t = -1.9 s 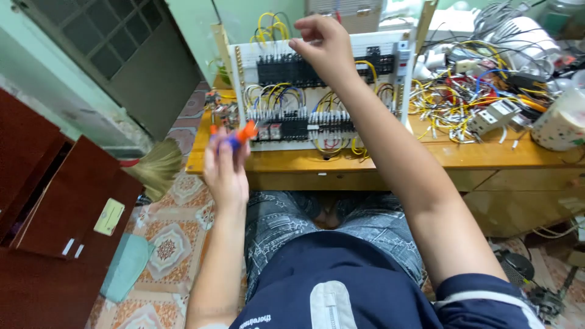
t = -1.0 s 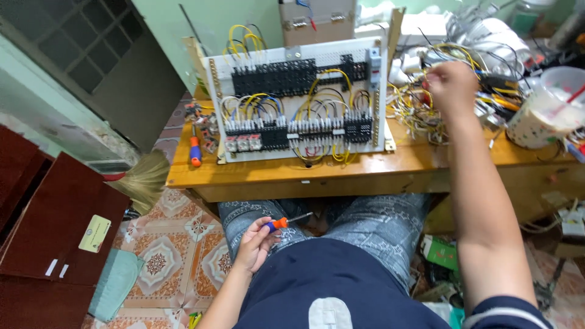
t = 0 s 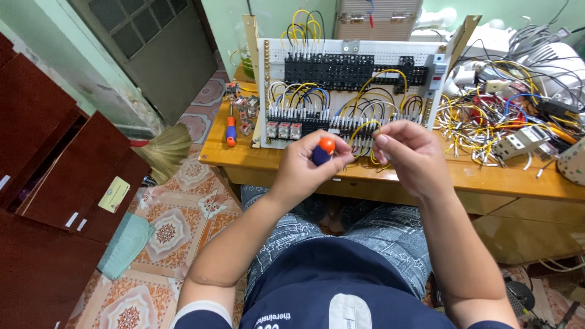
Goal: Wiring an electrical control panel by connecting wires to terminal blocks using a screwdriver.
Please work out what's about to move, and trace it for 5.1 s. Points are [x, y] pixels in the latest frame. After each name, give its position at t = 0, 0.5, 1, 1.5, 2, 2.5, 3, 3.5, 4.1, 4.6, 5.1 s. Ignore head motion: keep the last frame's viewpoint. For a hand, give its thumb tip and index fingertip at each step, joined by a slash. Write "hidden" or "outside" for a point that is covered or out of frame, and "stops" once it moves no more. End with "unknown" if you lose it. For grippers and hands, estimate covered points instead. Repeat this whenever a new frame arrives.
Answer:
orange and blue screwdriver: [324, 150] [291, 82] [284, 42] [284, 41] [300, 43] [314, 44] [313, 43] [304, 45] [311, 49] stops
short yellow wire: [365, 125] [372, 41] [318, 36] [334, 19] [348, 18] [332, 16] [337, 10] [328, 21] stops
left hand: [351, 159]/[347, 153] [307, 88]/[311, 74] [300, 49]/[287, 29] [301, 50]/[288, 28] [319, 48]/[325, 7] [318, 45]/[318, 3] [315, 49]/outside [307, 51]/[309, 5] [317, 49]/[313, 12] [323, 51]/[318, 1] [321, 40]/[316, 21]
right hand: [377, 142]/[377, 138] [341, 47]/[343, 50] [315, 36]/[318, 31] [353, 14]/[357, 7] [330, 34]/[341, 15] [315, 38]/[317, 10] [320, 29]/[322, 18] [310, 45]/[311, 35] [314, 43]/[316, 28] [317, 44]/[312, 26] [327, 45]/[320, 39]

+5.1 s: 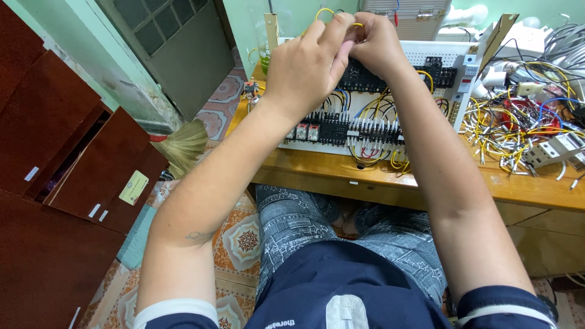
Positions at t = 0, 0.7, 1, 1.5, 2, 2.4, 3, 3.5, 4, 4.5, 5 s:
short yellow wire: [357, 25] [351, 22] [350, 22] [357, 17] [365, 12] [367, 37] [361, 17] [362, 19] [364, 21] hidden hidden
left hand: [351, 43]/[346, 23] [334, 55]/[343, 17] [332, 47]/[348, 8] [331, 53]/[362, 19] [326, 63]/[360, 34] [335, 51]/[345, 29] [340, 54]/[347, 28] [344, 51]/[364, 23] [368, 44]/outside [347, 46]/outside [338, 50]/outside
right hand: [352, 46]/[346, 40] [341, 49]/[339, 39] [341, 48]/[339, 38] [338, 44]/[339, 33] [377, 18]/[370, 17] [394, 46]/[379, 48] [346, 31]/[353, 30] [354, 39]/[361, 33] [353, 40]/[358, 23] [358, 42]/[365, 35] [356, 34]/[368, 31]

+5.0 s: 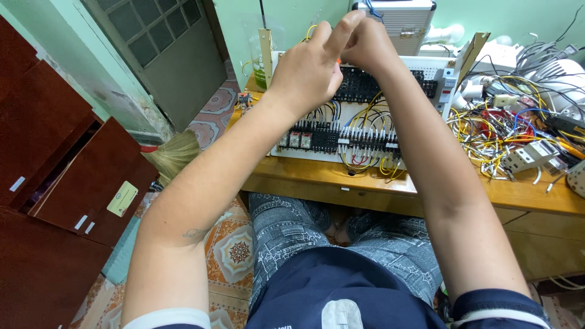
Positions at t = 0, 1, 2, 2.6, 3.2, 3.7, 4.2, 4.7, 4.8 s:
orange and blue screwdriver: [339, 61] hidden hidden [338, 66] [337, 63] [341, 67] [320, 62] [325, 68] [325, 68]
left hand: [332, 64]/[357, 16] [334, 67]/[359, 24] [338, 68]/[352, 30] [350, 64]/[351, 27] [347, 61]/[354, 26] [343, 69]/[356, 46] [322, 69]/[325, 43] [327, 75]/[333, 52] [327, 74]/[331, 51]
right hand: [347, 50]/[359, 47] [343, 59]/[345, 21] [348, 52]/[343, 28] [347, 53]/[348, 30] [351, 52]/[346, 31] [343, 57]/[349, 35] [339, 59]/[350, 36] stops

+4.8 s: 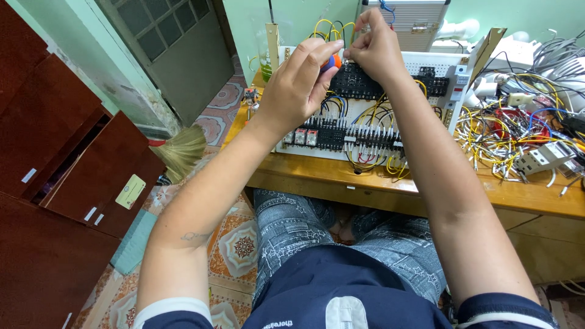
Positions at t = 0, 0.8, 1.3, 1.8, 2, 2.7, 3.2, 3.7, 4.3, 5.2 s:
orange and blue screwdriver: [332, 62] [338, 57] [342, 59] [346, 61] [348, 62] [301, 192] [296, 232] [301, 236] [311, 194] [323, 67]
short black wire: hidden hidden hidden hidden hidden hidden hidden hidden [440, 109] [342, 53]
left hand: [334, 69]/[338, 45] [355, 66]/[371, 41] [338, 74]/[361, 48] [343, 71]/[361, 51] [344, 61]/[365, 39] [292, 197]/[279, 195] [292, 220]/[295, 214] [295, 224]/[300, 219] [300, 203]/[301, 193] [328, 77]/[332, 45]
right hand: [346, 54]/[358, 32] [354, 46]/[350, 47] [352, 49]/[349, 46] [353, 50]/[349, 47] [353, 54]/[351, 43] [354, 59]/[355, 51] [535, 97]/[535, 106] [486, 114]/[493, 119] [458, 130]/[450, 109] [347, 53]/[345, 54]

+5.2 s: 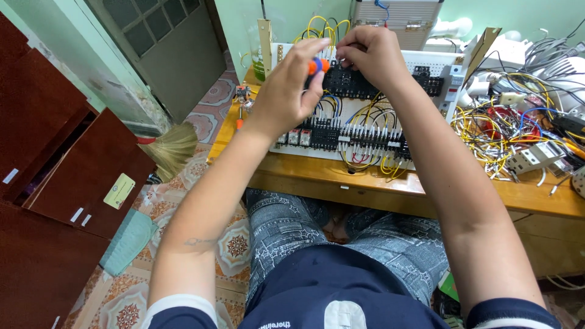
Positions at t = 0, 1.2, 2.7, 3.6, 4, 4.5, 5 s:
orange and blue screwdriver: [317, 66] [332, 66] hidden hidden [334, 69] [331, 69] [327, 68]
left hand: [322, 76]/[326, 43] [331, 72]/[339, 32] [342, 84]/[347, 38] [326, 69]/[327, 53] [335, 73]/[345, 38] [346, 72]/[349, 32] [346, 81]/[355, 58]
right hand: [341, 50]/[339, 52] [334, 53]/[337, 47] [341, 55]/[347, 55] [332, 58]/[330, 51] [337, 58]/[338, 56] [336, 56]/[348, 53] [343, 54]/[331, 50]

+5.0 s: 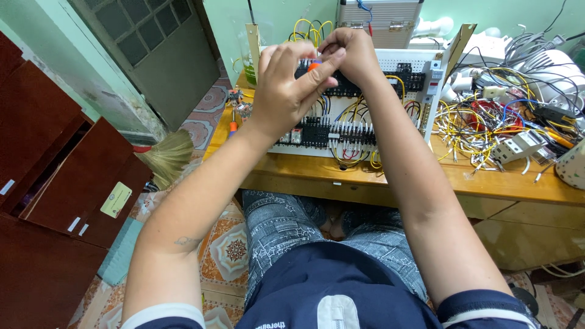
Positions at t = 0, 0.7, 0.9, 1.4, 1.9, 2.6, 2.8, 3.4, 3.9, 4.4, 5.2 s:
orange and blue screwdriver: [314, 66] [321, 67] [319, 66] [315, 62] [320, 60] [328, 57] [330, 57] [333, 59] hidden hidden hidden
left hand: [334, 77]/[341, 55] [320, 67]/[330, 42] [296, 60]/[330, 42] [310, 68]/[331, 23] [325, 58]/[329, 39] [333, 57]/[326, 44] [333, 58]/[327, 47] [333, 63]/[338, 32] [339, 55]/[347, 15] [343, 58]/[350, 10] [335, 53]/[337, 13]
right hand: [332, 54]/[320, 51] [321, 55]/[329, 54] [323, 57]/[330, 53] [317, 52]/[318, 49] [345, 59]/[348, 57] [331, 47]/[334, 45] [332, 49]/[336, 45] [334, 50]/[337, 47] [336, 50]/[337, 48] [341, 51]/[351, 52] [333, 51]/[333, 45]

